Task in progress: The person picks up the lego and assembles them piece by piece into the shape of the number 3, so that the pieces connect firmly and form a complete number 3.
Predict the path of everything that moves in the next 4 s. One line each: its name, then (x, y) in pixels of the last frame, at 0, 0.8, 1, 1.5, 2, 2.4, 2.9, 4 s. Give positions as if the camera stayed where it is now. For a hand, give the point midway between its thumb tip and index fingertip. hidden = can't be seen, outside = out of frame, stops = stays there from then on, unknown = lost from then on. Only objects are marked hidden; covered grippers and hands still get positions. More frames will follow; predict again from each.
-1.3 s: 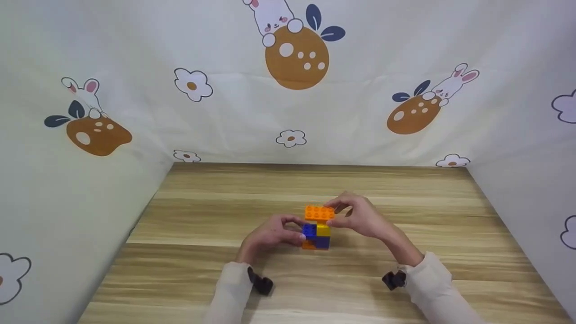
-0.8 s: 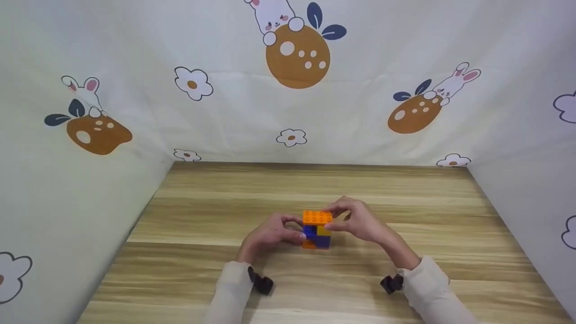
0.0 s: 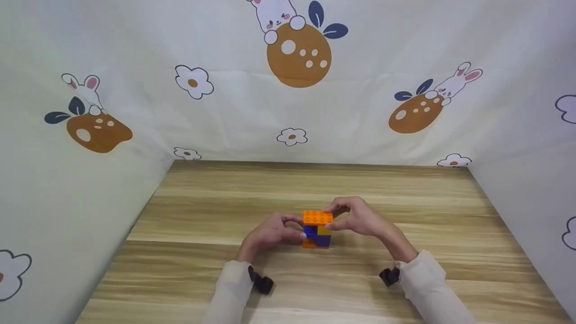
flat orange lego plate: (318, 217) (317, 218) (318, 218) (318, 214) (320, 203) (319, 190) (321, 185) (321, 193)
blue, yellow and orange lego assembly: (317, 236) (317, 236) (318, 236) (316, 233) (317, 225) (320, 216) stops
left hand: (302, 233) (304, 234) (304, 233) (302, 231) (303, 220) (304, 211) (307, 211) (308, 221)
right hand: (320, 224) (324, 225) (323, 225) (322, 220) (325, 218) (326, 211) (328, 206) (328, 218)

